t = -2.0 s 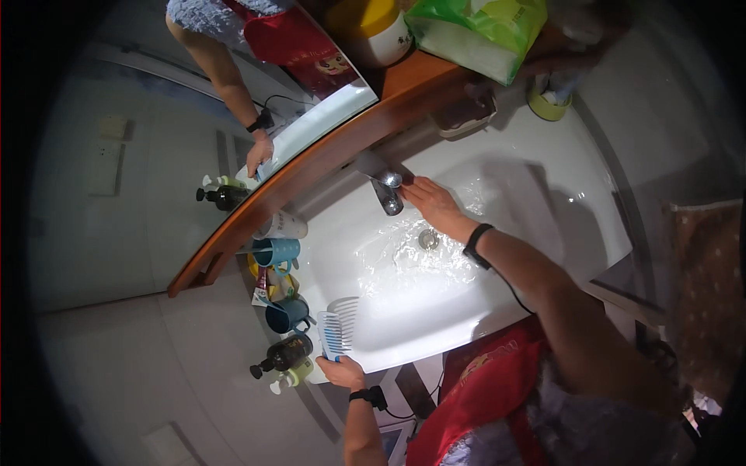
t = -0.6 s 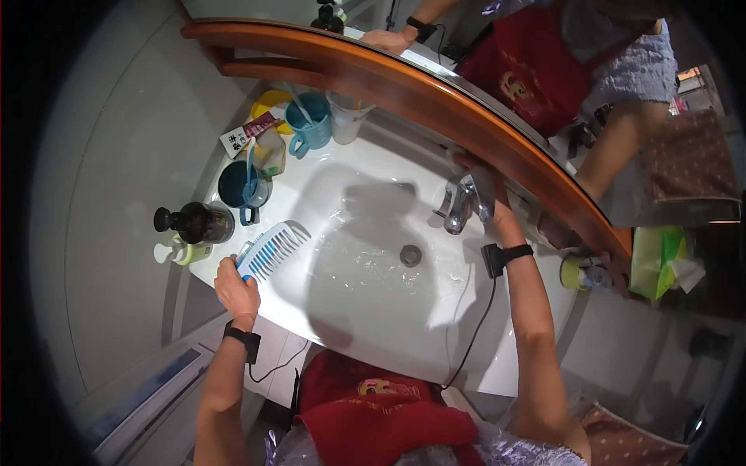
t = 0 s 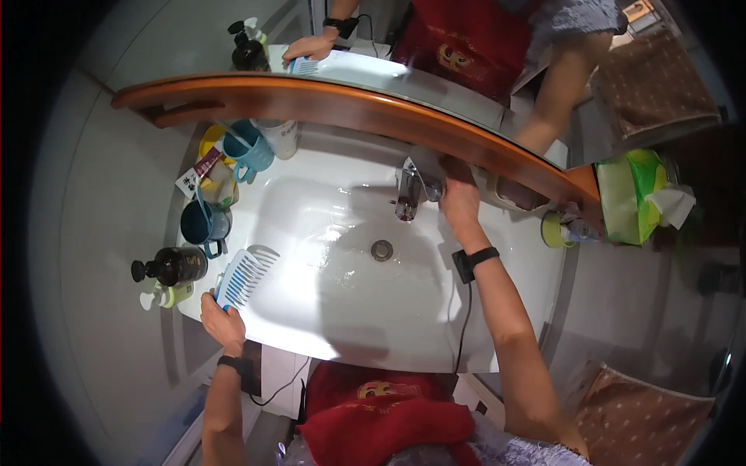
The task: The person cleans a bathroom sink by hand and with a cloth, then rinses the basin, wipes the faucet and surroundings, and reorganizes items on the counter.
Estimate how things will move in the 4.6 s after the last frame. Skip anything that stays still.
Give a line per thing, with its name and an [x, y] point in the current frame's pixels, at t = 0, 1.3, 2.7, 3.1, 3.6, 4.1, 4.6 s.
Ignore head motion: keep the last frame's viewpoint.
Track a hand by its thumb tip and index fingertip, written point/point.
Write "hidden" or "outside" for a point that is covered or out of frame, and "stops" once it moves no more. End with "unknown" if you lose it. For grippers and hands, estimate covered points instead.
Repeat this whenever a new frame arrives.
blue and white wide-tooth comb: [238, 281] [237, 274] hidden [247, 272] [249, 271] [248, 273] [243, 278]
thin white cloth: hidden [415, 256] [422, 173] [411, 152] [408, 174] [404, 187] hidden
right hand: [442, 185]/[443, 159] [405, 264]/[408, 251] [424, 183]/[420, 161] [401, 150]/[402, 136] [396, 198]/[396, 183] [400, 195]/[417, 172] [433, 159]/[423, 151]

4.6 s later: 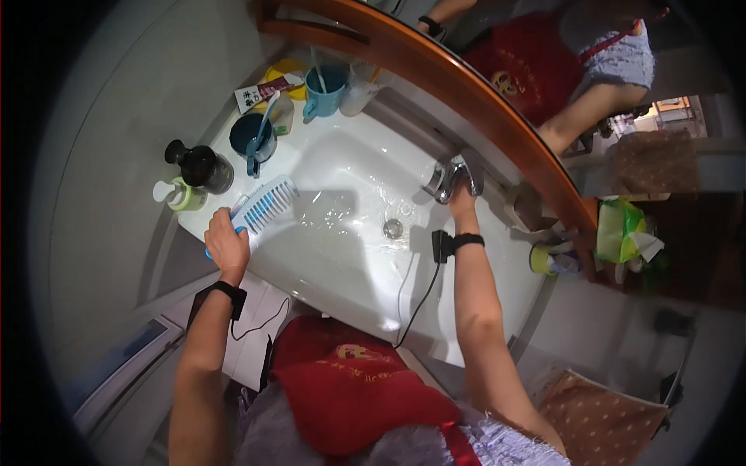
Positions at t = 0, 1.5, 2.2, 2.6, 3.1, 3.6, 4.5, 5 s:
blue and white wide-tooth comb: [259, 210] [264, 206] [264, 206] [266, 203] [262, 206] [258, 213] [256, 203] [455, 282]
thin white cloth: hidden [461, 237] [442, 231] [432, 229] [384, 228] [378, 122] [396, 271] [385, 254]
left hand: [238, 227]/[229, 211] [236, 225]/[228, 209] [234, 225]/[226, 210] [241, 220]/[230, 204] [245, 223]/[234, 208] [244, 227]/[234, 213] [239, 211]/[228, 200] [441, 287]/[427, 275]
right hand: [466, 165]/[459, 156] [471, 237]/[475, 220] [447, 188]/[449, 174] [424, 232]/[437, 214] [377, 225]/[379, 222] [362, 146]/[374, 119] [395, 285]/[397, 271] [459, 323]/[460, 310]

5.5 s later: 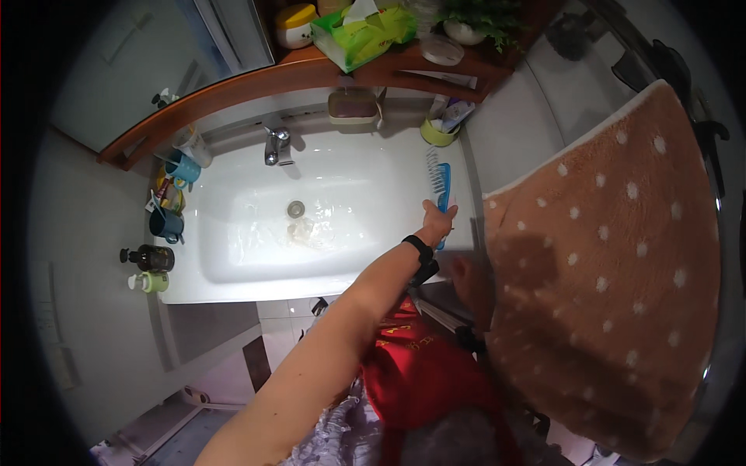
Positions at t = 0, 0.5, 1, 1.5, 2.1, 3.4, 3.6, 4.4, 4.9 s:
blue and white wide-tooth comb: [441, 190] [420, 187] [448, 203] [450, 217] stops
small pink brush: [390, 211] [447, 208] [473, 208] [421, 201] [429, 163] stops
thin white cloth: [303, 233] [303, 233] [303, 233] [303, 233] [303, 233] [321, 233] [308, 249] [200, 271] [183, 305]
dark pump bottle: [153, 257] [153, 257] [153, 257] [153, 257] [153, 257] [153, 257] [153, 258] [119, 281] [133, 329]
light green pump bottle: [152, 282] [152, 282] [152, 282] [152, 282] [152, 282] [149, 280] [159, 285] [130, 308] [146, 357]
left hand: [460, 205]/[437, 206] [438, 210]/[415, 205] [445, 228]/[435, 208] [368, 201]/[367, 201] [192, 300]/[194, 299] [158, 274]/[131, 267] [157, 271]/[135, 259] [119, 296]/[108, 285] [137, 356]/[122, 343]
right hand: [451, 263]/[455, 256] [447, 226]/[456, 209] [455, 219]/[461, 214] [421, 199]/[422, 203] [383, 204]/[393, 196] [330, 233]/[329, 220] [311, 253]/[313, 245] [214, 268]/[204, 265] [203, 308]/[187, 310]

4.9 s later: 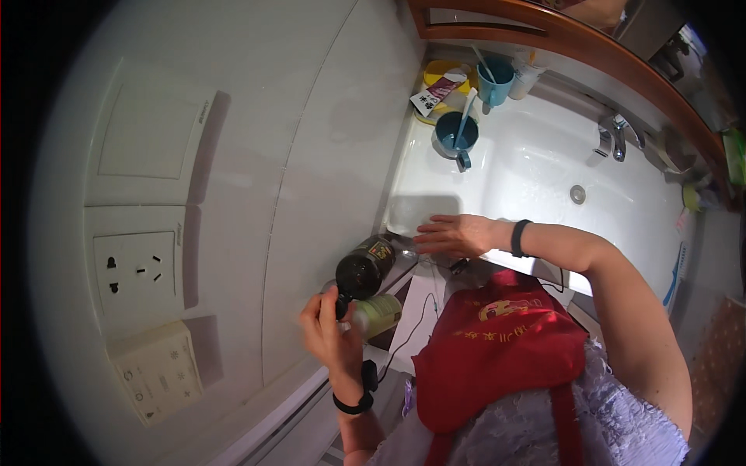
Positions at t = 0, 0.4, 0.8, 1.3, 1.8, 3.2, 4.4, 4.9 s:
thin white cloth: [407, 236] [414, 161] [405, 218] [403, 215] [406, 194] [485, 209] hidden [568, 192]
dark pump bottle: [366, 267] [369, 264] [379, 263] [373, 279] [366, 273] [430, 236] [464, 223] [400, 233]
light green pump bottle: [375, 313] [379, 309] [386, 308] [384, 321] [380, 316] [442, 281] [457, 266] [441, 275]
dark teal mug with toothbrush: [456, 135] [456, 135] [456, 135] [456, 135] [456, 135] [461, 136] [489, 180] [463, 236]
left hand: [343, 302]/[331, 284] [351, 303]/[341, 284] [356, 302]/[353, 278] [367, 310]/[353, 293] [357, 318]/[351, 292] [427, 243]/[426, 233] [439, 242]/[456, 216] [409, 270]/[422, 259]
right hand: [447, 252]/[422, 247] [422, 184]/[406, 163] [428, 236]/[409, 217] [422, 228]/[407, 208] [415, 211]/[398, 193] [469, 185]/[466, 163] [497, 230]/[481, 209] [551, 206]/[555, 183]

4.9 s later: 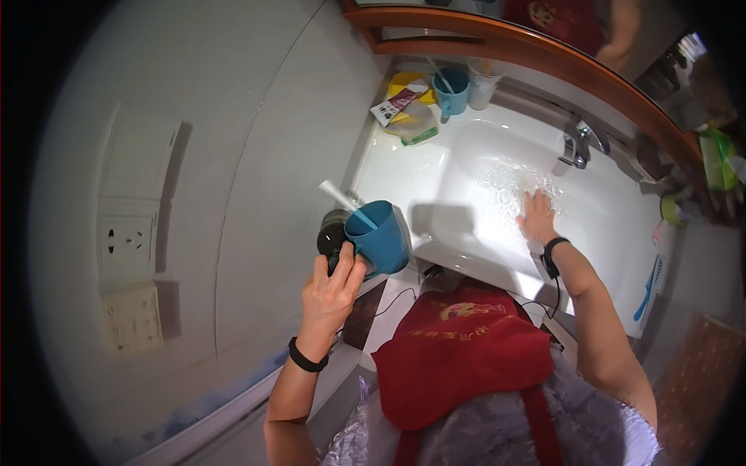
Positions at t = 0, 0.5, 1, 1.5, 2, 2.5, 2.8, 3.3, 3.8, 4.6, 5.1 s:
thin white cloth: [534, 200] [522, 200] [504, 208] [405, 215] [356, 197] [376, 142] [401, 146] [442, 165] [495, 193] [479, 203] [413, 232]
dark pump bottle: [336, 233] [327, 237] [310, 253] [315, 261] [315, 263] [312, 268] [312, 265] [318, 267] [313, 267] [309, 275] [312, 279]
light green pump bottle: [368, 271] [352, 278] [336, 291] [339, 302] [335, 306] [337, 308] [336, 304] [343, 311] [337, 310] [336, 318] [338, 319]
dark teal mug with toothbrush: [378, 236] [366, 248] [346, 258] [345, 269] [340, 270] [338, 270] [341, 270] [351, 275] [350, 274] [347, 281] [343, 282]
left hand: [345, 267]/[354, 257] [332, 277]/[336, 273] [320, 286]/[321, 282] [322, 300]/[317, 293] [315, 309]/[319, 299] [317, 310]/[319, 298] [317, 304]/[317, 293] [321, 307]/[321, 298] [317, 306]/[319, 297] [312, 314]/[315, 305] [321, 318]/[320, 307]
right hand: [516, 214]/[523, 191] [529, 208]/[524, 184] [504, 202]/[508, 192] [417, 229]/[409, 221] [378, 211]/[357, 205] [386, 160]/[382, 136] [400, 166]/[398, 141] [441, 179]/[449, 169] [497, 207]/[496, 183] [479, 201]/[479, 201] [432, 239]/[412, 230]

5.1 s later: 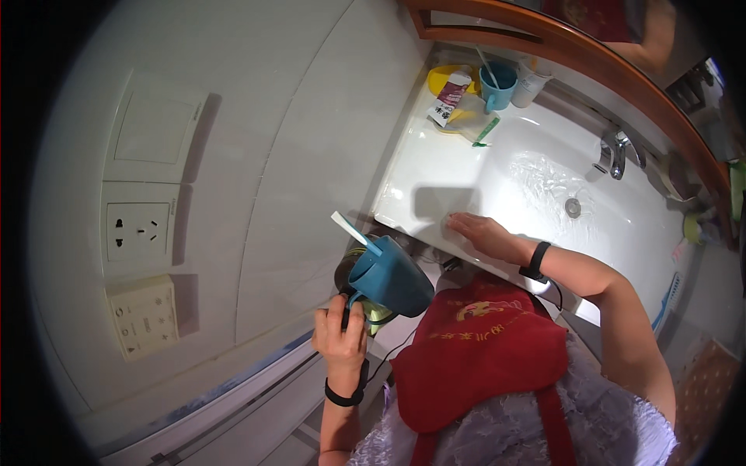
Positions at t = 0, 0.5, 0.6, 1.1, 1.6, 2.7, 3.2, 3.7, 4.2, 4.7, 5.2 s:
thin white cloth: [455, 227] [402, 222] [390, 212] [398, 166] [414, 135] [550, 191] [516, 202] [555, 202] stops
dark pump bottle: [350, 270] [349, 265] [351, 260] [349, 254] [358, 255] [379, 258] [389, 232] [411, 214] [402, 175] [394, 159] [406, 143]
light green pump bottle: [375, 315] [376, 304] [376, 301] [374, 299] [383, 298] [405, 307] [411, 285] [409, 254] [408, 225] [393, 201] hidden
dark teal mug with toothbrush: [390, 277] [388, 272] [390, 269] [386, 268] [399, 264] [422, 266] [435, 244] [464, 205] [484, 189] [459, 195] [442, 191]
left hand: [356, 312]/[358, 301] [351, 302]/[356, 290] [355, 299]/[358, 288] [357, 309]/[356, 289] [363, 306]/[365, 286] [378, 301]/[386, 288] [394, 267]/[400, 259] [415, 239]/[434, 221] [394, 179]/[397, 160] [400, 171]/[396, 139] [395, 174]/[395, 143]
right hand: [469, 236]/[451, 225] [427, 237]/[405, 231] [414, 230]/[391, 225] [415, 187]/[394, 177] [414, 156]/[406, 132] [539, 216]/[536, 188] [512, 217]/[512, 188] [472, 239]/[459, 185] [482, 219]/[483, 162] [464, 220]/[458, 168] [451, 213]/[444, 163]

